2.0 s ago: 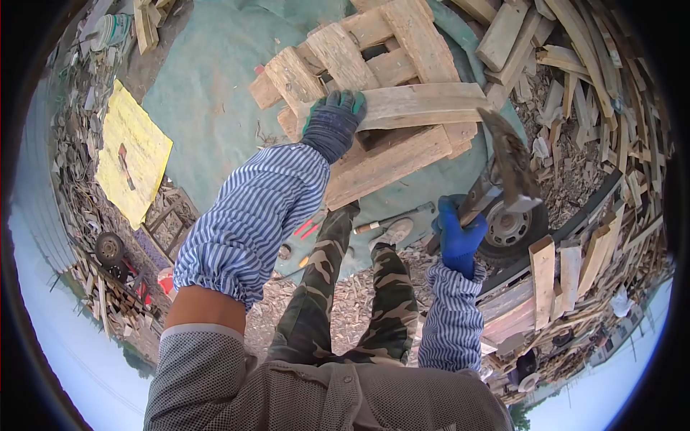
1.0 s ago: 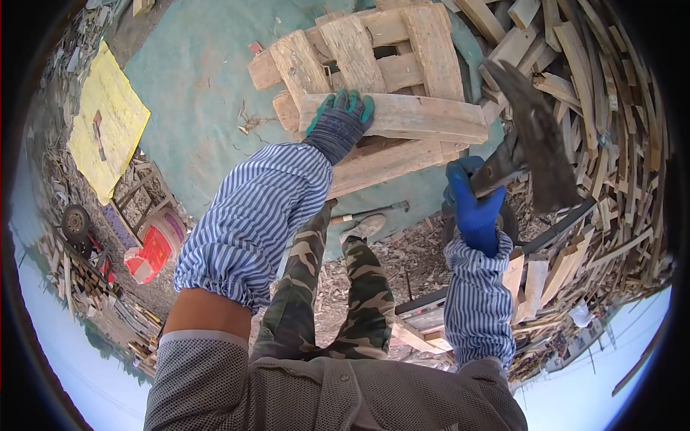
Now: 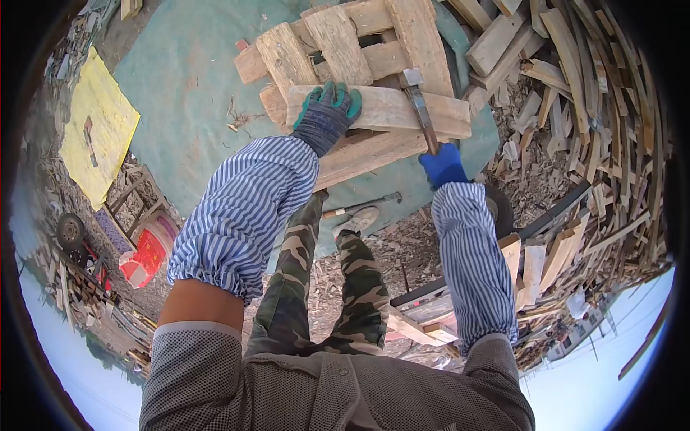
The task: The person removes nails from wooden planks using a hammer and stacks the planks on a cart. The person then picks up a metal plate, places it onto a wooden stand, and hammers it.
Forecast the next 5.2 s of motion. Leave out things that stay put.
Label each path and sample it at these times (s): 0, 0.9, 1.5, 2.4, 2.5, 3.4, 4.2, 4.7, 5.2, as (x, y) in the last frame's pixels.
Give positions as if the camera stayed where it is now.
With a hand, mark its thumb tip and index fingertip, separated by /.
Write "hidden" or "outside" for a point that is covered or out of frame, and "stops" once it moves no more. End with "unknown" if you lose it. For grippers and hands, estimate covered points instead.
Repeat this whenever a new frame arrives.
claw hammer: (426, 127) (399, 151) (459, 182) (408, 128) (434, 122) (441, 187) (389, 165) stops
short pale wooden plank: (379, 109) (381, 104) (381, 106) (381, 106) (382, 107) (379, 64) (458, 262) (418, 321) (420, 316)
left hand: (338, 114)/(354, 92) (336, 112)/(353, 87) (338, 112)/(355, 90) (336, 114)/(355, 90) (337, 113)/(355, 90) (344, 79)/(340, 54) (441, 288)/(432, 294) (420, 330)/(425, 313) (493, 260)/(520, 252)
right hand: (421, 157)/(427, 159) (372, 159)/(373, 166) (451, 211)/(456, 207) (391, 128)/(393, 132) (415, 138)/(421, 140) (443, 176)/(430, 179) (411, 316)/(413, 300) (400, 322)/(397, 312) (390, 318)/(387, 313)

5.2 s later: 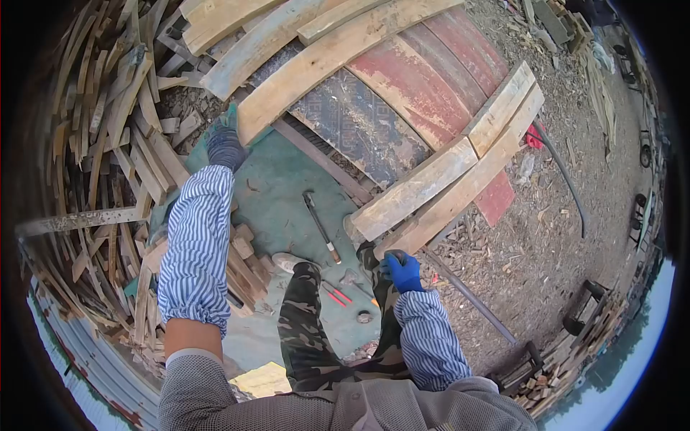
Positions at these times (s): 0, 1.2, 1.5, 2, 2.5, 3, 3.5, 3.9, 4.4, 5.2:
claw hammer: (230, 293) (230, 293) (230, 293) (230, 293) (230, 293) (230, 293) (230, 293) (206, 274) (153, 323) (137, 363)
long tan wooden plank: (334, 51) (308, 221) (256, 228) (213, 255) (218, 296) (125, 418) hidden hidden hidden hidden
left hand: (255, 145)/(230, 108) (260, 369)/(241, 355) (224, 382)/(205, 379) (203, 397)/(187, 393) (212, 415)/(213, 408) outside unknown
right hand: (387, 255)/(385, 254) (292, 240)/(266, 233) (199, 262)/(183, 266) (149, 284)/(139, 297) (156, 313)/(148, 324) (202, 342)/(207, 339) (231, 274)/(235, 257) (214, 280)/(225, 263) (167, 315)/(171, 309) (156, 352)/(155, 349)

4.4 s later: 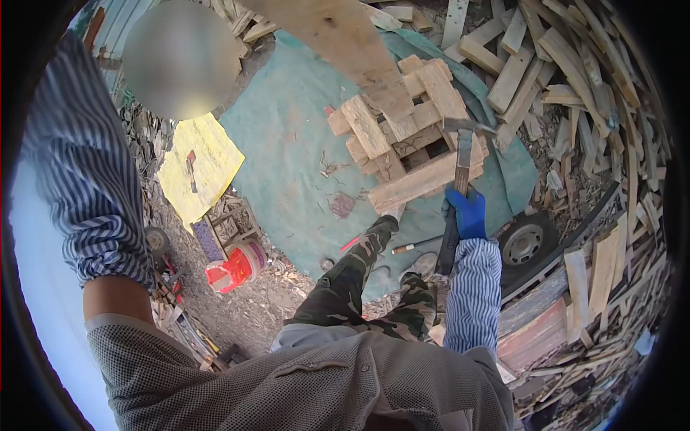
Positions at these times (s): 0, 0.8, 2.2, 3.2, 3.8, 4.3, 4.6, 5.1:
claw hammer: (460, 189) (421, 153) (422, 134) (404, 145) (441, 243) (459, 327) (438, 372) (399, 393)
long tan wooden plank: hidden hidden hidden hidden (258, 161) outside outside (510, 347)
right hand: (449, 190)/(448, 186) (409, 174)/(417, 176) (423, 148)/(433, 142) (399, 152)/(405, 147) (419, 257)/(422, 261) (438, 332)/(437, 326) (425, 367)/(425, 364) (384, 385)/(382, 387)

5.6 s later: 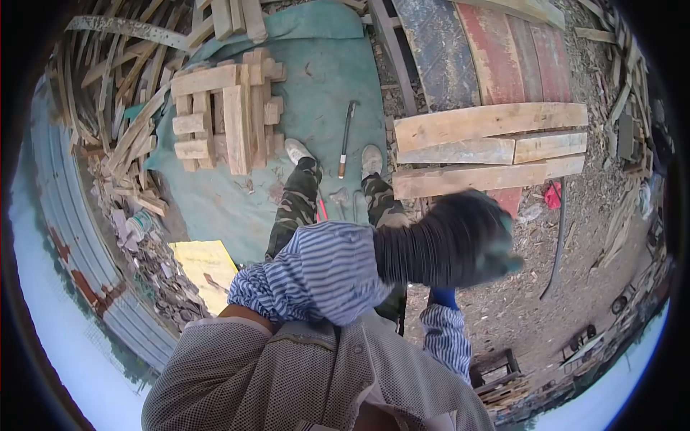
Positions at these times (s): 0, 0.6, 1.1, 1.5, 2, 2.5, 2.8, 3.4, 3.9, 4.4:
claw hammer: (444, 242) (453, 180) (474, 165) (398, 218) (306, 248) (313, 233) (322, 227) (315, 231) (324, 223) (306, 230)
rusty square metal plate: (278, 194) (278, 194) (278, 194) (278, 194) (278, 194) (271, 197) (254, 192) (254, 192) (267, 185) (230, 198)
left hand: (505, 262)/(492, 249) (483, 338)/(498, 309) (454, 328)/(441, 300) (328, 241)/(322, 243) (270, 197)/(263, 190) (288, 201)/(282, 194) (291, 208)/(280, 208) (288, 201)/(286, 200) (289, 191)/(295, 193) (263, 206)/(260, 205)
right hand: (428, 265)/(429, 267) (438, 191)/(442, 192) (457, 173)/(461, 174) (385, 235)/(387, 233) (299, 260)/(301, 261) (306, 244)/(309, 246) (315, 239)/(315, 241) (308, 244)/(309, 247) (316, 236)/(317, 237) (298, 246)/(300, 248)

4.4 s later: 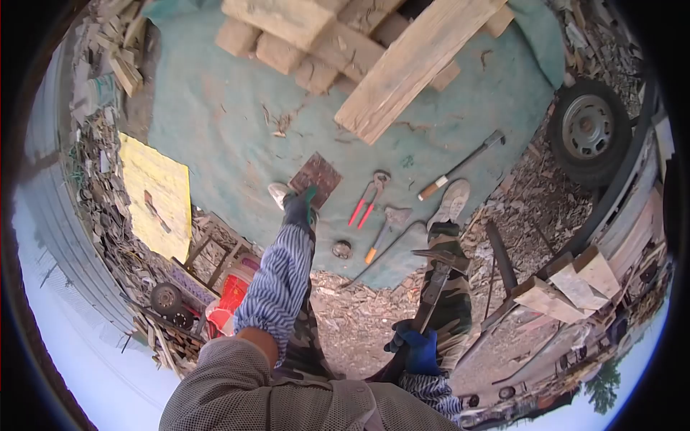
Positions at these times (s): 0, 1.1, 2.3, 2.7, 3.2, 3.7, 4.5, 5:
claw hammer: (425, 309) (467, 286) outside outside outside outside outside outside
rusty square metal plate: (316, 180) outside outside outside outside outside outside outside
left hand: (313, 186)/(304, 177) outside outside unknown
right hand: (402, 329)/(398, 328) (401, 329)/(406, 316) outside outside outside outside outside outside

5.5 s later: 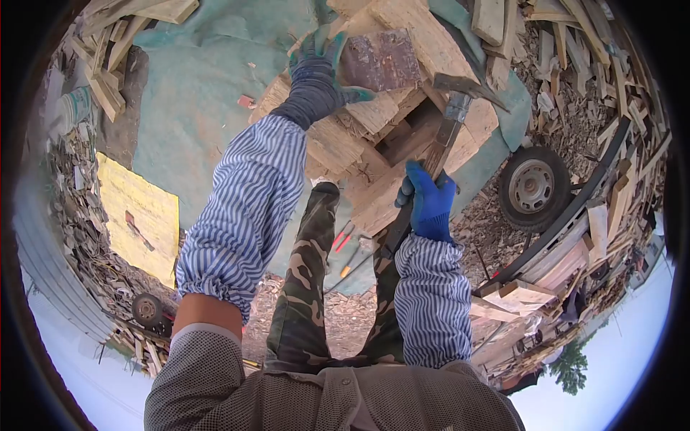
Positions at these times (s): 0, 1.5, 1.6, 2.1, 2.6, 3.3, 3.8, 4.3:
claw hammer: (436, 159) (445, 143) (430, 137) (439, 141) (446, 166) (412, 155) (415, 148) (456, 176)
left hand: (366, 88)/(339, 30) (378, 36)/(348, 24) (377, 34)/(347, 20) (374, 41)/(347, 19) (369, 22)/(341, 18) (377, 35)/(348, 30) (378, 32)/(352, 25) (381, 38)/(357, 27)
right hand: (412, 162)/(411, 168) (415, 144)/(414, 147) (406, 144)/(410, 150) (409, 149)/(410, 152) (409, 174)/(412, 181) (384, 166)/(389, 171) (388, 164)/(392, 170) (412, 168)/(413, 174)

